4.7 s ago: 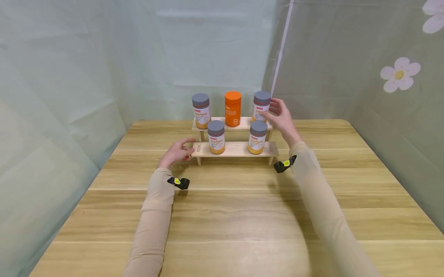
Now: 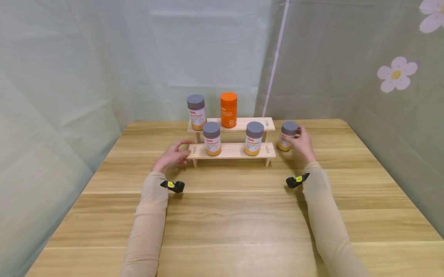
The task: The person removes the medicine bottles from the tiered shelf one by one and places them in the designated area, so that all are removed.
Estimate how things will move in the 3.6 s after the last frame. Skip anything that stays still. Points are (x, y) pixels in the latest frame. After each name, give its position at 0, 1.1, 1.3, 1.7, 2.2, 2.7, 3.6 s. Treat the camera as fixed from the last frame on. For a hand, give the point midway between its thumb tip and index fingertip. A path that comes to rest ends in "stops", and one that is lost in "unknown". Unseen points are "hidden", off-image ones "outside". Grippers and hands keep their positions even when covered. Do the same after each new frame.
right hand: (281, 132) (283, 128) (285, 122) (287, 115) (288, 109) (280, 111) (257, 107)

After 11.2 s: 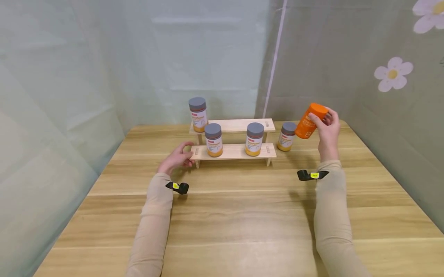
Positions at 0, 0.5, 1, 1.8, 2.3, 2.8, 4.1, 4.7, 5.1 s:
orange medicine bottle: (310, 121) (311, 123) (311, 131) (307, 137) stops
right hand: (309, 110) (312, 113) (308, 120) (304, 127) (306, 128) (307, 128) (307, 116) (295, 117) (286, 118)

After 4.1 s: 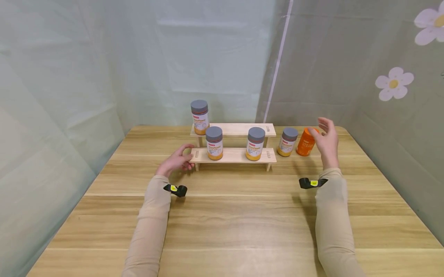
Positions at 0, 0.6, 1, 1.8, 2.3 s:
right hand: (308, 122) (297, 123) (287, 123) (261, 117) (242, 111)

